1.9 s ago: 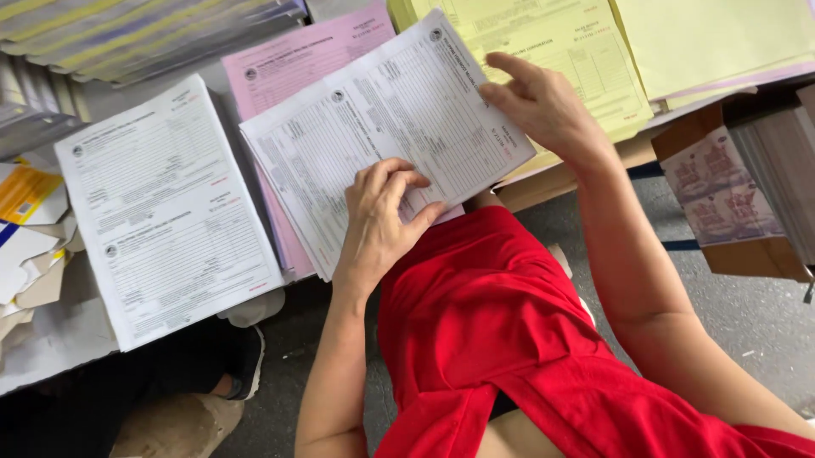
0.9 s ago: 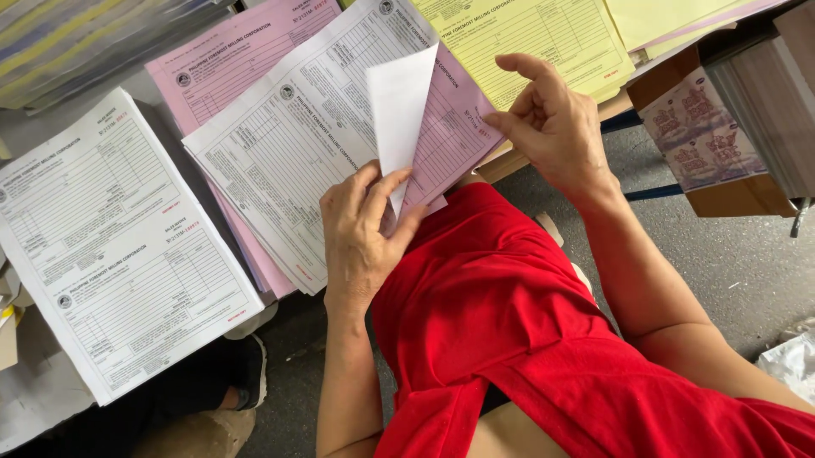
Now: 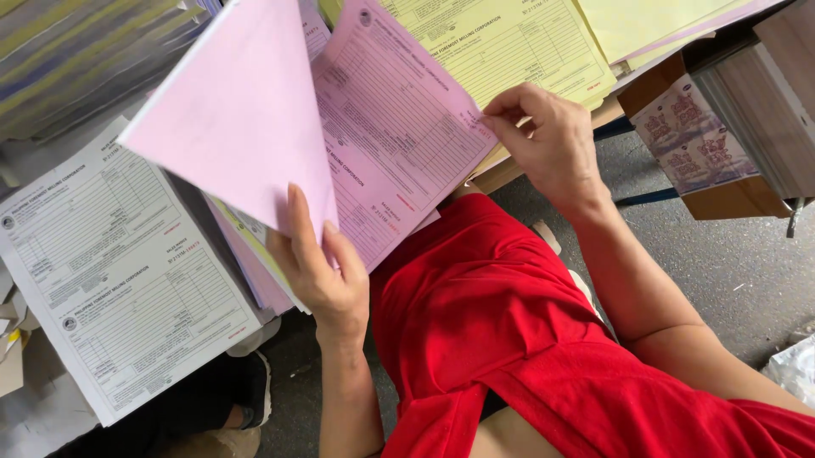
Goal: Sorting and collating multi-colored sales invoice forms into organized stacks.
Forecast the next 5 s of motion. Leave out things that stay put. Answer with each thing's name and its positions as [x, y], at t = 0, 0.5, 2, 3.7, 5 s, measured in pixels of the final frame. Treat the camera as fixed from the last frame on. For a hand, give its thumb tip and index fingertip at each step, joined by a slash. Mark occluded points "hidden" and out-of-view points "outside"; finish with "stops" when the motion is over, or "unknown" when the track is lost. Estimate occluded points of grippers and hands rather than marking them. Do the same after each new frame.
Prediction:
bundle of collated white, pink and yellow forms: [261, 140] [60, 213] [336, 166] [316, 162] [321, 163]
pink invoice sheet: [388, 134] [421, 37] [451, 34] hidden hidden
left hand: [322, 225]/[296, 193] [104, 336]/[83, 261] [399, 220]/[398, 195] [316, 202]/[287, 180] [340, 201]/[351, 163]
right hand: [485, 117]/[487, 107] outside/[625, 12] [486, 119]/[489, 134] unknown

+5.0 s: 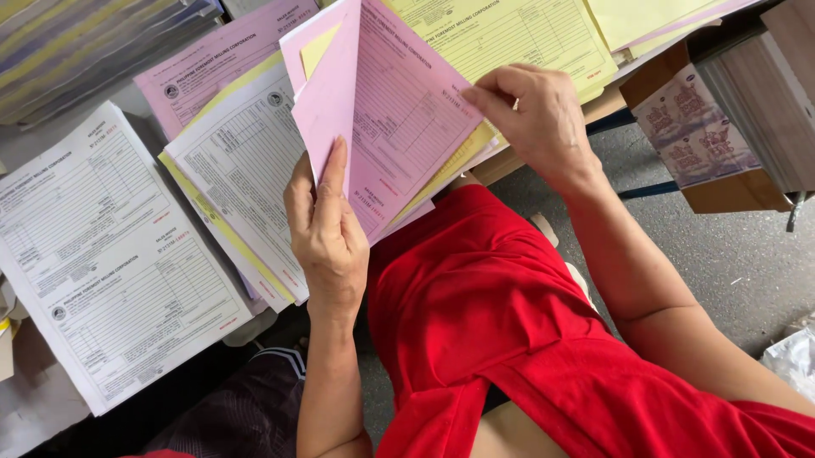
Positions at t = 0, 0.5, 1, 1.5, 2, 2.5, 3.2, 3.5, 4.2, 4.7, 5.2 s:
bundle of collated white, pink and yellow forms: [312, 146] [333, 139] [341, 134] [347, 132] [330, 142] [295, 144] [260, 132] [165, 123] [265, 172] [278, 174] [279, 178]
pink invoice sheet: [401, 121] [549, 83] [607, 87] [662, 91] [617, 80] [575, 88] [376, 135] [343, 157] [369, 138] hidden hidden
pink invoice sheet: hidden hidden hidden hidden hidden hidden hidden hidden hidden [370, 155] [444, 85]
left hand: [332, 187]/[342, 146] [432, 199]/[425, 162] [406, 166]/[401, 130] [442, 179]/[438, 169] [421, 175]/[400, 181] [325, 165]/[304, 173] [311, 162]/[318, 123] [95, 175]/[107, 131] [331, 214]/[302, 177] [329, 210]/[322, 170] [369, 209]/[360, 170]
right hand: [468, 94]/[478, 90] [662, 7]/[659, 9] unknown

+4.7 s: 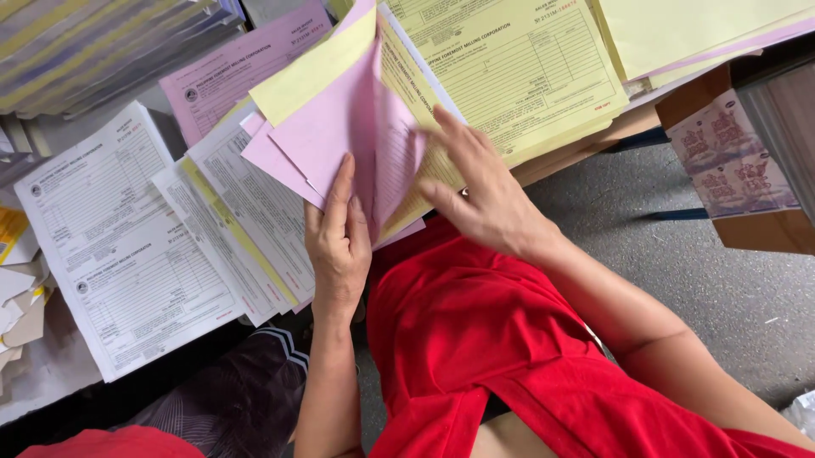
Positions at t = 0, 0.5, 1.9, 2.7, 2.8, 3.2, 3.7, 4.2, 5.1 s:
bundle of collated white, pink and yellow forms: [306, 159] [306, 163] [330, 151] [334, 148] [334, 148] [334, 149] [332, 149] [173, 111] [300, 150]
pink invoice sheet: [395, 146] [474, 81] [680, 90] [667, 104] [666, 103] [654, 105] [666, 105] [532, 92] [406, 140]
left hand: [351, 198]/[347, 158] [389, 200]/[383, 161] [405, 179]/[393, 167] [419, 180]/[405, 178] [421, 175]/[401, 178] [415, 168]/[396, 179] [419, 179]/[401, 178] [142, 155]/[86, 85] [341, 187]/[304, 133]
right hand: [434, 181]/[430, 122] [596, 19]/outside [790, 77]/[771, 92] [774, 87]/[765, 78] [776, 89]/[776, 73] [765, 90]/[772, 66] [774, 88]/[779, 67] [609, 106]/[614, 64] [438, 193]/[460, 138]

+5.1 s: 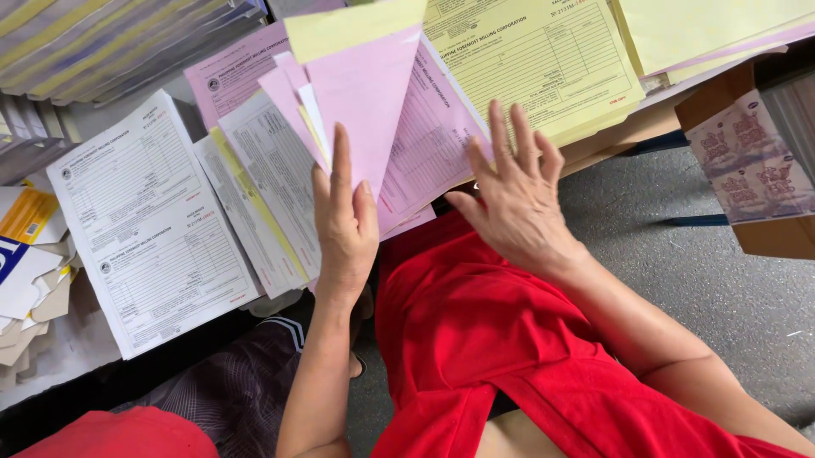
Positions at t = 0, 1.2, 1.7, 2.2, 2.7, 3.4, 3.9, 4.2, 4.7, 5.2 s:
bundle of collated white, pink and yellow forms: [325, 146] [356, 139] [356, 137] [345, 132] [275, 104] [344, 139] [343, 151] [340, 148] [333, 144] [310, 128]
pink invoice sheet: hidden hidden hidden hidden [622, 84] [459, 133] hidden hidden hidden hidden
pink invoice sheet: hidden hidden hidden hidden hidden hidden hidden [444, 136] [439, 121] [500, 52]
left hand: [362, 183]/[330, 130] [438, 195]/[428, 184] [432, 168]/[419, 166] [362, 141]/[364, 91] [289, 151]/[259, 95] [406, 191]/[424, 125] [398, 188]/[409, 144] [404, 190]/[412, 146] [439, 203]/[411, 145] [375, 182]/[355, 121]

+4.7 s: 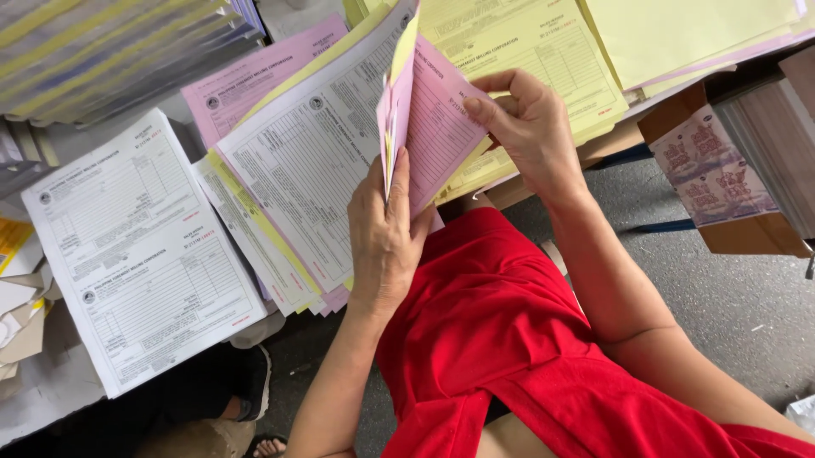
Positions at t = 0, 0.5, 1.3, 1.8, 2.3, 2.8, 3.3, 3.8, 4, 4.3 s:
bundle of collated white, pink and yellow forms: [325, 153] [298, 142] [124, 182] [320, 166] [354, 151] [344, 207] [335, 165] [354, 207] [368, 118] [364, 166]
pink invoice sheet: [439, 121] [489, 62] [487, 96] stops
left hand: [429, 210]/[402, 152] [367, 190]/[348, 129] outside [304, 230]/[242, 216] [276, 224]/[251, 195] [277, 218]/[196, 171] [249, 219]/[188, 187] [238, 203]/[198, 186] [284, 186]/[245, 161] [286, 216]/[165, 155]
right hand: [466, 100]/[473, 89] outside [451, 155]/[439, 72] [438, 150]/[454, 82] [465, 96]/[462, 72] [503, 92]/[521, 11] [584, 25]/outside [551, 15]/outside [544, 37]/outside [524, 76]/outside

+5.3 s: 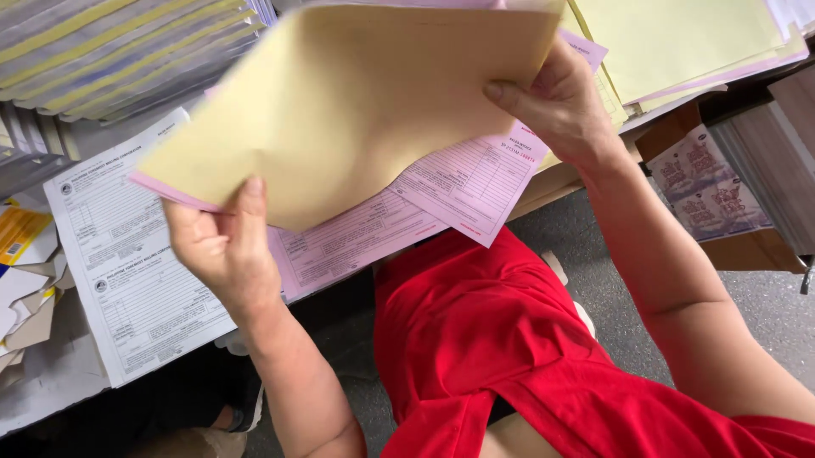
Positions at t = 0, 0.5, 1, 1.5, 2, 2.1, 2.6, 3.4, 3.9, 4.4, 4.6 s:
bundle of collated white, pink and yellow forms: [363, 108] [734, 48] [538, 63] stops
pink invoice sheet: [484, 165] [482, 108] [473, 104] [368, 120] [336, 160] [329, 161] [329, 161] [329, 161] [336, 216] [452, 114] [500, 89]
white invoice sheet: [143, 248] [143, 248] [143, 248] [143, 248] [143, 248] [143, 248] [128, 263] [179, 200] [366, 150] [497, 81] [578, 62]
white invoice sheet: hidden hidden hidden hidden hidden hidden hidden [146, 273] [119, 241] [277, 171] [280, 173]
left hand: [234, 173]/[166, 145] [375, 149]/[357, 118] [383, 153]/[365, 111] [310, 269]/[265, 234] [215, 346]/[198, 327] [212, 349]/[194, 329] [137, 401]/[124, 390] [194, 346]/[185, 347] [217, 294]/[196, 277] [346, 264]/[345, 246] [345, 258]/[342, 246]
right hand: [496, 83]/[508, 15] [775, 22]/[789, 16] [660, 66]/[681, 31] [438, 181]/[389, 153] [362, 282]/[326, 253] [340, 296]/[311, 265] [203, 343]/[199, 335] [244, 230]/[212, 250] [385, 228]/[379, 218] [536, 130]/[513, 123] [568, 150]/[549, 131]

